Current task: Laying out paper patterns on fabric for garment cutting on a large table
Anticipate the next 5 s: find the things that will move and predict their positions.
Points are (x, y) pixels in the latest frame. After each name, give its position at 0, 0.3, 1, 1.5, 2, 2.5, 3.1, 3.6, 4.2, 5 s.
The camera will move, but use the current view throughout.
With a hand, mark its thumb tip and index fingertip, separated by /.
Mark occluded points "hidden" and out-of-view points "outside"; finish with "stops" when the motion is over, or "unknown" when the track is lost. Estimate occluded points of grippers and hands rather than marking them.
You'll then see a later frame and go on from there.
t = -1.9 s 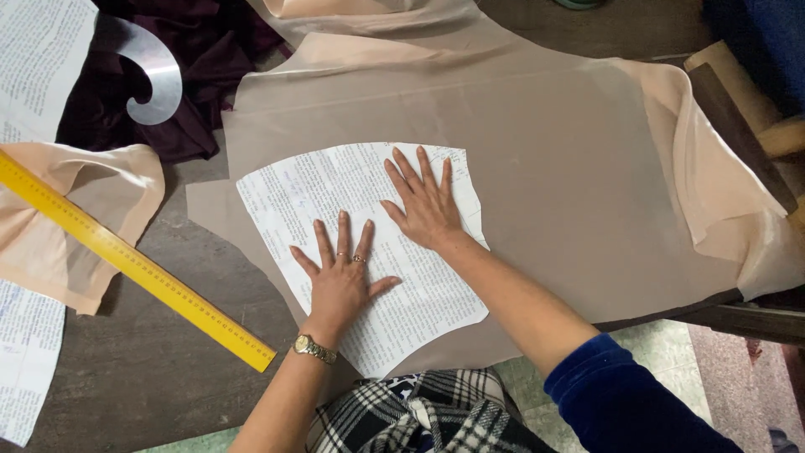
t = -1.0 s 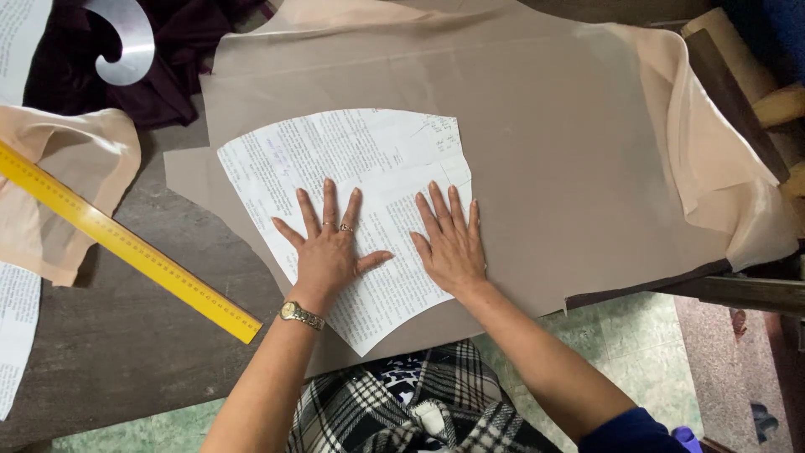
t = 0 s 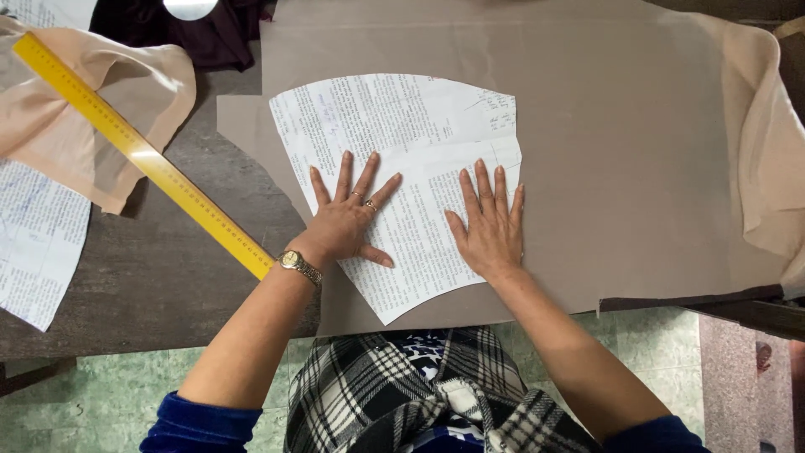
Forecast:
white printed paper pattern piece: (402, 182) (402, 183) (407, 186) (405, 190) (401, 192) (396, 190) (397, 188) (395, 186) (336, 204) (200, 210)
left hand: (395, 272)/(398, 177) (395, 272)/(399, 176) (314, 184)/(292, 158) (294, 212)/(283, 201) (298, 208)/(289, 202) (299, 207)/(298, 200) (323, 200)/(316, 198) (324, 202)/(313, 195) (235, 197)/(219, 185) unknown
right hand: (446, 215)/(462, 174) (447, 214)/(462, 173) (448, 214)/(463, 174) (448, 215)/(464, 174) (450, 214)/(465, 173) (452, 211)/(470, 169) (452, 212)/(471, 169) (453, 211)/(472, 168) (517, 201)/(536, 163) (555, 209)/(576, 177)

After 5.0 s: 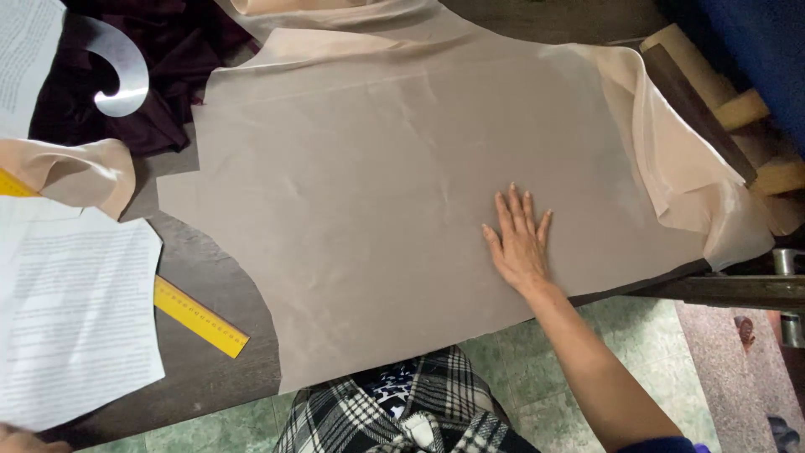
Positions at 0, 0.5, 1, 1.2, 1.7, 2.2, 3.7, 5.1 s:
white printed paper pattern piece: (153, 289) (56, 311) stops
large sheer peach fabric: (453, 170) (453, 170) (453, 170) (453, 170) (453, 170) (433, 170) (418, 135) (431, 131)
right hand: (485, 229)/(498, 198) (395, 241)/(393, 205) (385, 245)/(384, 210) (384, 246)/(384, 210) (392, 255)/(388, 214) (498, 330)/(486, 303) (385, 224)/(382, 189) (425, 146)/(428, 123)

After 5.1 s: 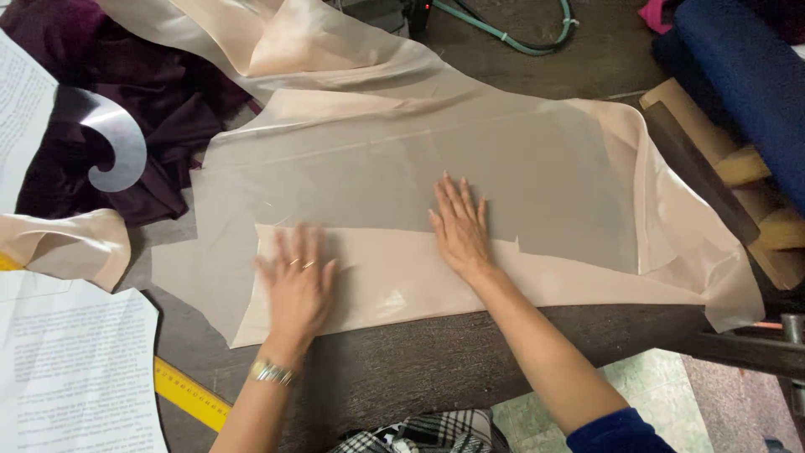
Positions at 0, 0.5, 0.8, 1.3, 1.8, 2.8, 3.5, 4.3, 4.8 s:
large sheer peach fabric: (440, 201) (435, 196) (432, 197) (426, 194) (421, 192) (422, 198) (413, 194) (416, 196) (419, 189)
left hand: (333, 265)/(317, 230) (359, 216)/(346, 183) (313, 217)/(295, 187) (356, 188)/(349, 156) (285, 182)/(267, 155) (288, 183)/(267, 154) (297, 192)/(283, 160) (253, 200)/(233, 172) (244, 202)/(222, 173)
right hand: (433, 213)/(435, 187) (408, 209)/(412, 178) (408, 209)/(412, 178) (370, 182)/(367, 152) (370, 182)/(367, 152) (445, 157)/(449, 130) (479, 155)/(485, 128) (379, 183)/(377, 152) (495, 162)/(501, 136)

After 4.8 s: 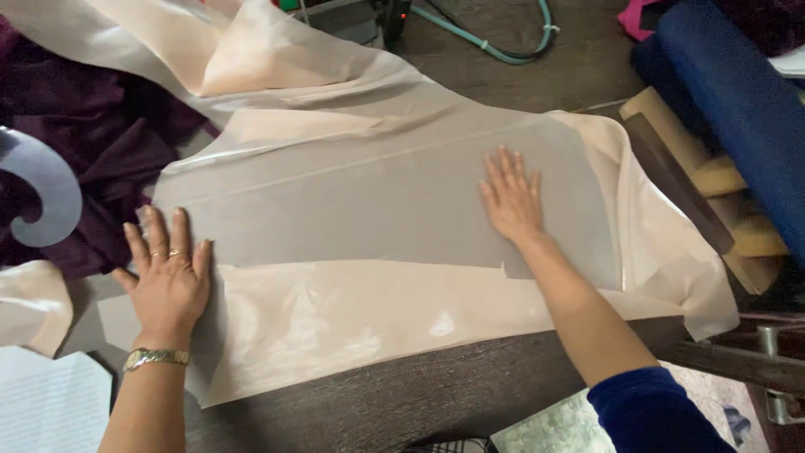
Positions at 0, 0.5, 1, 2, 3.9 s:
large sheer peach fabric: (402, 214) (400, 212) (418, 226) hidden (270, 392)
left hand: (207, 246)/(179, 212) (206, 259)/(171, 224) (356, 338)/(361, 335) unknown
right hand: (482, 184)/(487, 155) (525, 190)/(526, 177) (461, 291)/(468, 286) (509, 261)/(520, 241) (517, 339)/(486, 316)

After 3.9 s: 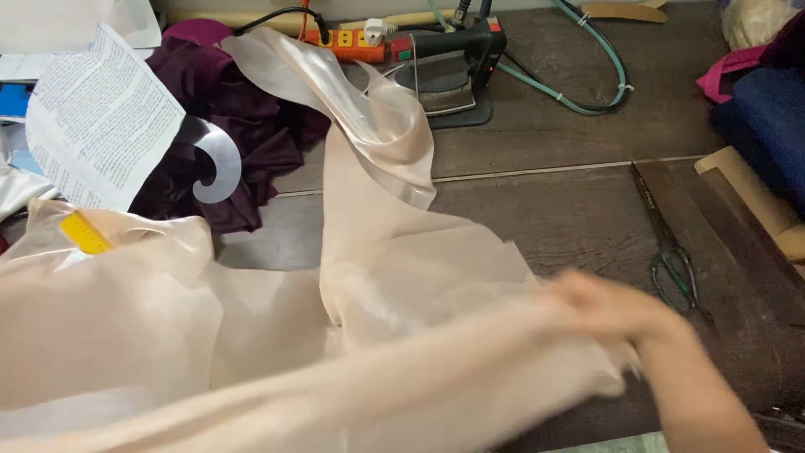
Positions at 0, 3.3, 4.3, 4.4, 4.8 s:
large sheer peach fabric: (340, 333) (352, 253) (348, 259) (350, 258) (352, 265)
left hand: (66, 280)/(74, 269) (86, 367)/(99, 361) (39, 436)/(67, 398) (63, 431)/(59, 388) (341, 405)/(338, 359)
right hand: (557, 329)/(530, 309) (603, 307)/(592, 276) (597, 336)/(605, 340) (598, 337)/(607, 341) (595, 342)/(605, 348)

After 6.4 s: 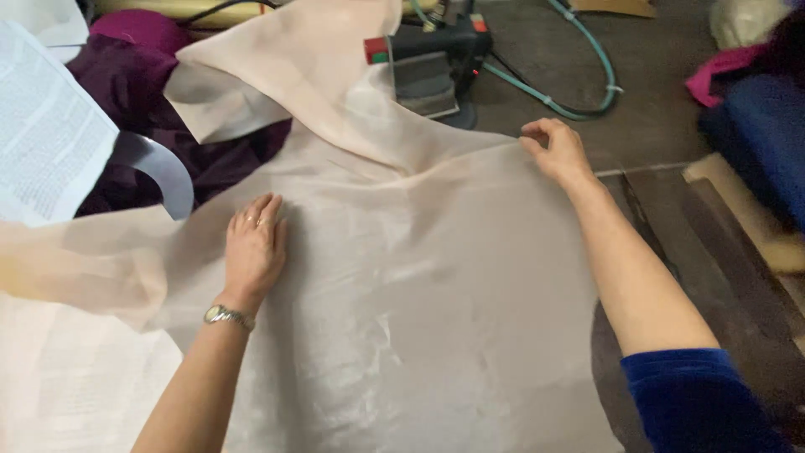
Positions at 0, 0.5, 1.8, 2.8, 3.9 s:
large sheer peach fabric: (352, 289) (360, 279) (350, 263) (359, 312) (396, 367)
left hand: (285, 224)/(279, 199) (291, 167)/(283, 162) (300, 228)/(284, 191) (323, 426)/(299, 385) outside
right hand: (523, 141)/(525, 130) (483, 133)/(484, 127) (496, 192)/(506, 166) (629, 362)/(621, 344) outside/(614, 449)

